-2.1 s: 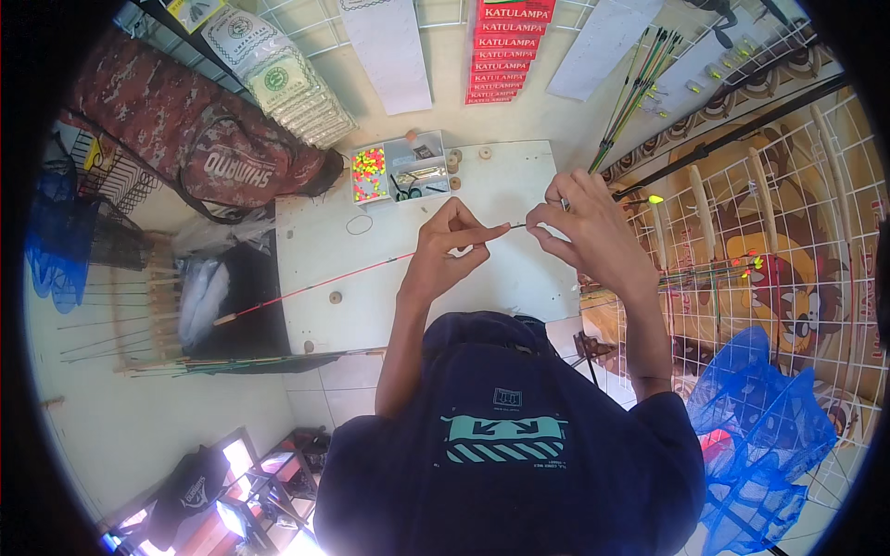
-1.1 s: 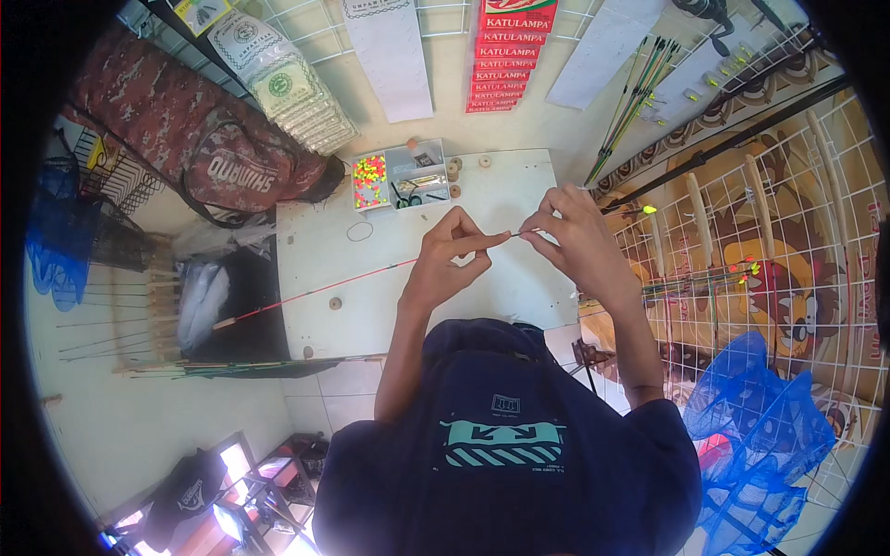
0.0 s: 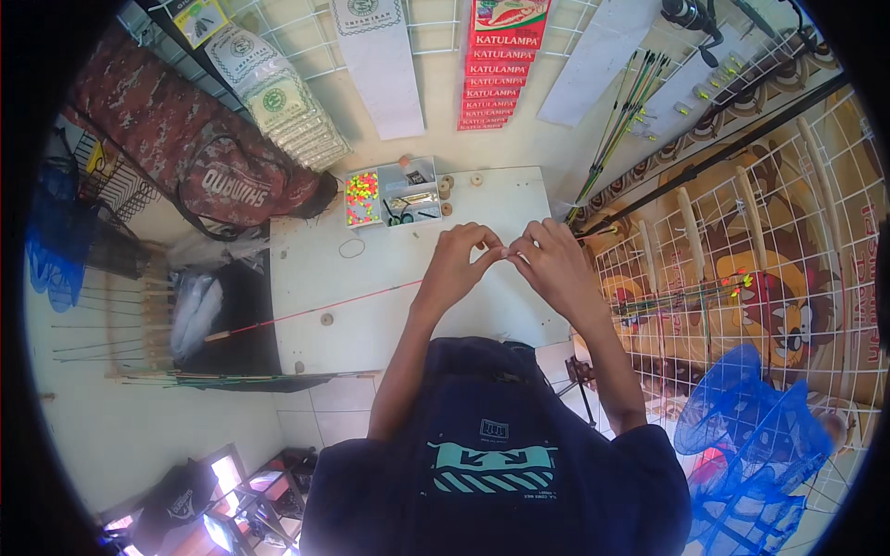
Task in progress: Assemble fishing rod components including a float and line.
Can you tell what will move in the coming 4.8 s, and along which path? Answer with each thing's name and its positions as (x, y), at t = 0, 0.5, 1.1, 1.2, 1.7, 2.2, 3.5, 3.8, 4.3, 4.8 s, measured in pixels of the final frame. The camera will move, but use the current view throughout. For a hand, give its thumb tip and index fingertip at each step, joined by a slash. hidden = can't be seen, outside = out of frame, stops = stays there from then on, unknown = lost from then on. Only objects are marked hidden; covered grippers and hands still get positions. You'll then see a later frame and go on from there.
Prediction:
left hand: (505, 254)/(495, 250) (509, 259)/(505, 261) (501, 273)/(495, 273) (500, 274)/(495, 274) (502, 269)/(497, 267) (502, 259)/(500, 258) (512, 260)/(512, 255) (510, 259)/(510, 256) stops
right hand: (515, 261)/(521, 255) (518, 268)/(520, 264) (511, 280)/(513, 276) (513, 279)/(515, 277) (509, 272)/(511, 268) (509, 263)/(512, 261) stops

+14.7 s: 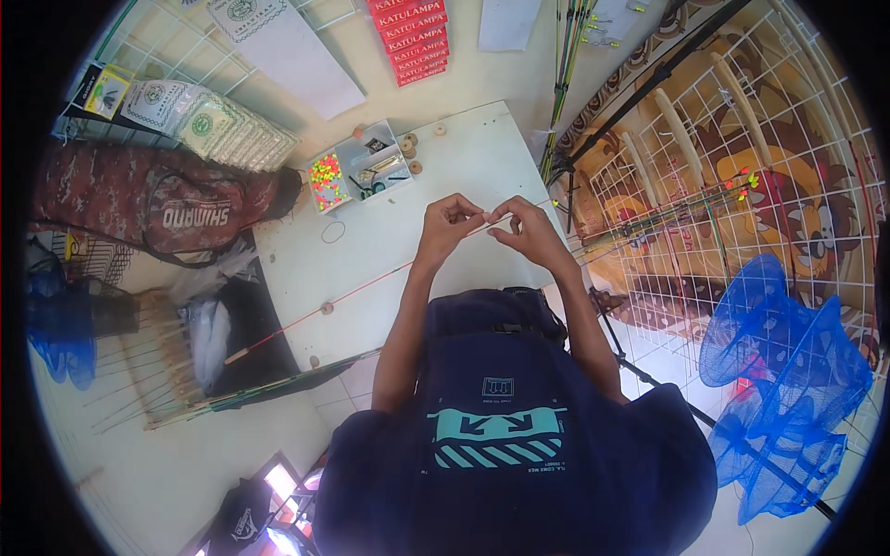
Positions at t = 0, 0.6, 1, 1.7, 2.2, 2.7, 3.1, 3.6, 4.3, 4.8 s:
thin red fishing rod with wooden handle: (396, 270) (396, 267) (394, 265) (392, 269) (389, 264) (393, 247) (387, 251) (377, 227) (316, 122) (197, 28)
left hand: (486, 217)/(479, 216) (485, 215)/(479, 214) (479, 218)/(472, 218) (477, 227)/(474, 225) (446, 223)/(443, 224) (400, 226)/(403, 228) (385, 225)/(391, 227) (367, 215)/(369, 218) (303, 149)/(303, 151) (194, 20)/(201, 23)
right hand: (491, 231)/(497, 221) (499, 218)/(501, 213) (503, 217)/(504, 210) (504, 213)/(505, 208) (502, 208)/(504, 204) (505, 196)/(509, 188) (489, 208)/(491, 196) (467, 161)/(465, 161) outside (281, 76)/(275, 27)

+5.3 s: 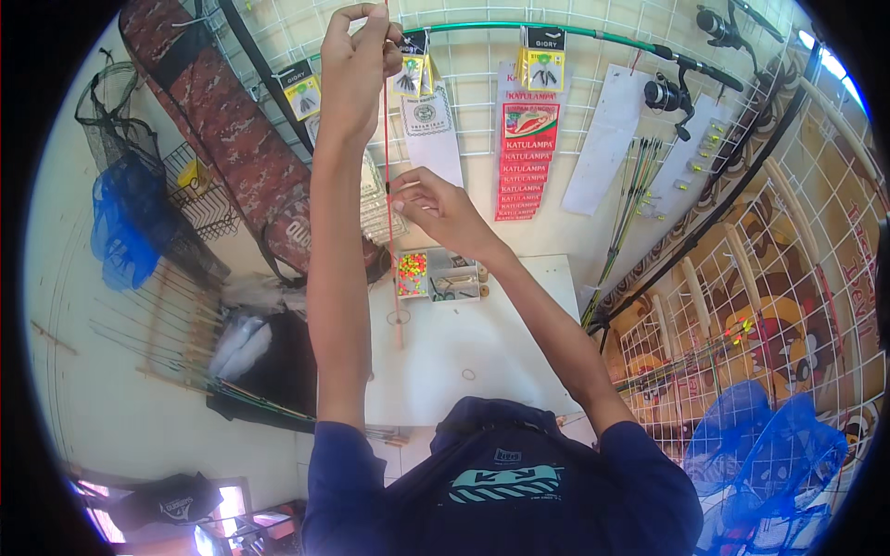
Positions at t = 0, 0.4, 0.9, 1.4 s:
thin red fishing rod with wooden handle: (387, 132) (413, 128) (421, 127) (419, 124)
left hand: (383, 11)/(385, 14) (387, 3)/outside (400, 99)/(395, 89) (422, 116)/(389, 103)
right hand: (399, 208)/(396, 187) (429, 183)/(419, 176) stops

